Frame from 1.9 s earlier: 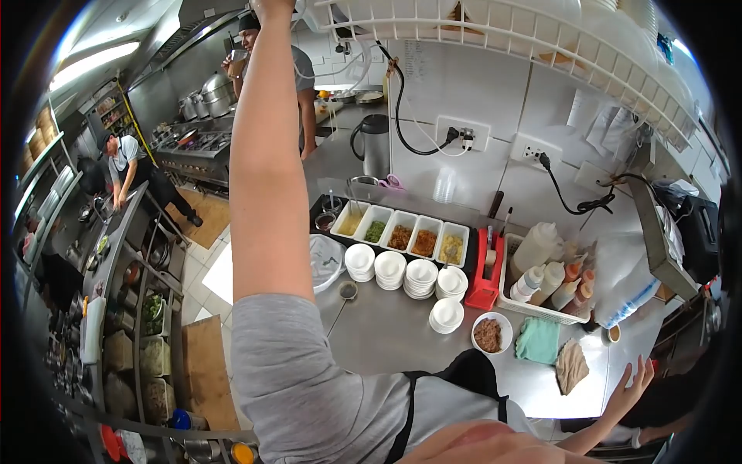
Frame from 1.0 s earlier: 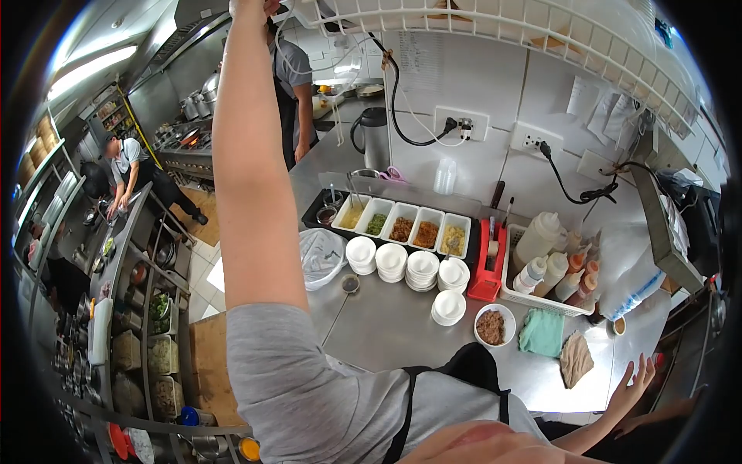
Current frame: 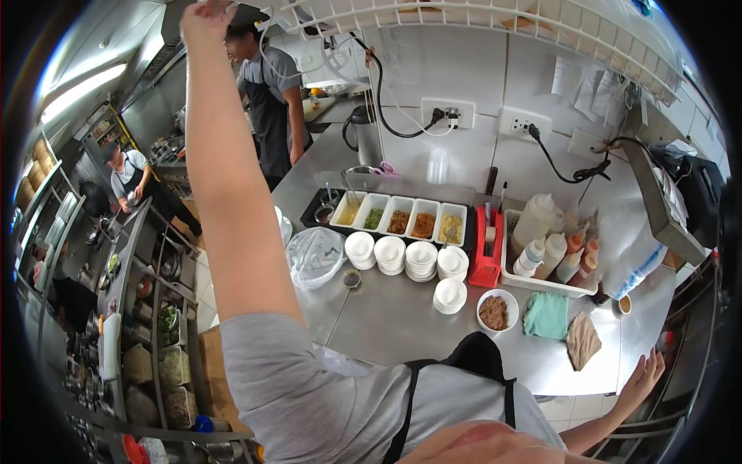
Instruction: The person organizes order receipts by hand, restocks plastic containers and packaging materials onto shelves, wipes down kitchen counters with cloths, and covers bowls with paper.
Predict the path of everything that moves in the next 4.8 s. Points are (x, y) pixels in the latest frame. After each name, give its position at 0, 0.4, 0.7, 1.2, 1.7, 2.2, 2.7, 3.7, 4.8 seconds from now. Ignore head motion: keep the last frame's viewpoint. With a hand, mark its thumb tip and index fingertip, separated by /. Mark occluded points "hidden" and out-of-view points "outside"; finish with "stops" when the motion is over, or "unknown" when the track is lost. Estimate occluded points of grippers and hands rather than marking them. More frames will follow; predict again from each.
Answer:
white paper sheet: hidden (376, 189) (470, 305) (477, 349) (502, 329) (496, 308) (496, 313) (499, 301) (501, 300)
left hand: (194, 6)/(200, 1) (317, 228)/(326, 183) (430, 301)/(456, 279) (477, 345)/(466, 346) (451, 348)/(449, 349) (466, 326)/(458, 314) (507, 328)/(495, 291) (504, 326)/(482, 289) (480, 309)/(478, 298)
right hand: (646, 356)/(655, 345) (595, 318)/(593, 293) (523, 308)/(512, 298) (481, 363)/(485, 354) (546, 318)/(544, 319) (540, 309)/(540, 313) (506, 305)/(505, 291) (528, 288)/(516, 282) (532, 308)/(528, 301)

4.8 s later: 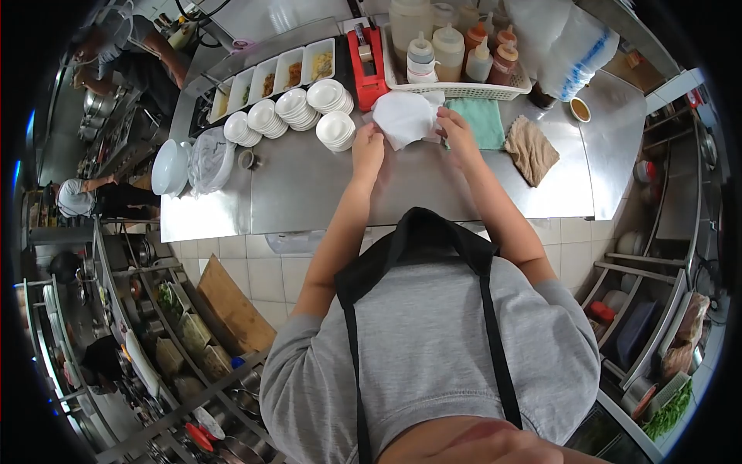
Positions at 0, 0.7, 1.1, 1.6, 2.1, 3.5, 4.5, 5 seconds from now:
short stack of small white dishes: (335, 130) (338, 129) (318, 134) (307, 139) stops
tan cloth: (530, 151) (527, 156) (509, 175) (403, 188) (590, 161) (534, 135) stops
wooden clothespin: hidden hidden hidden hidden (596, 85) (596, 78) (526, 241) (497, 245)
left hand: (377, 132)/(374, 122) (356, 138)/(324, 122) (331, 141)/(302, 125) (323, 138)/(279, 129) (458, 161)/(456, 147) (506, 234)/(501, 228) (485, 232)/(482, 219) (468, 229)/(465, 215)
right hand: (441, 116)/(437, 109) (510, 165)/(515, 148) (494, 183)/(499, 164) (412, 212)/(401, 190) (579, 159)/(585, 148) (589, 83)/(584, 77) (526, 245)/(518, 245) (498, 248)/(492, 251)

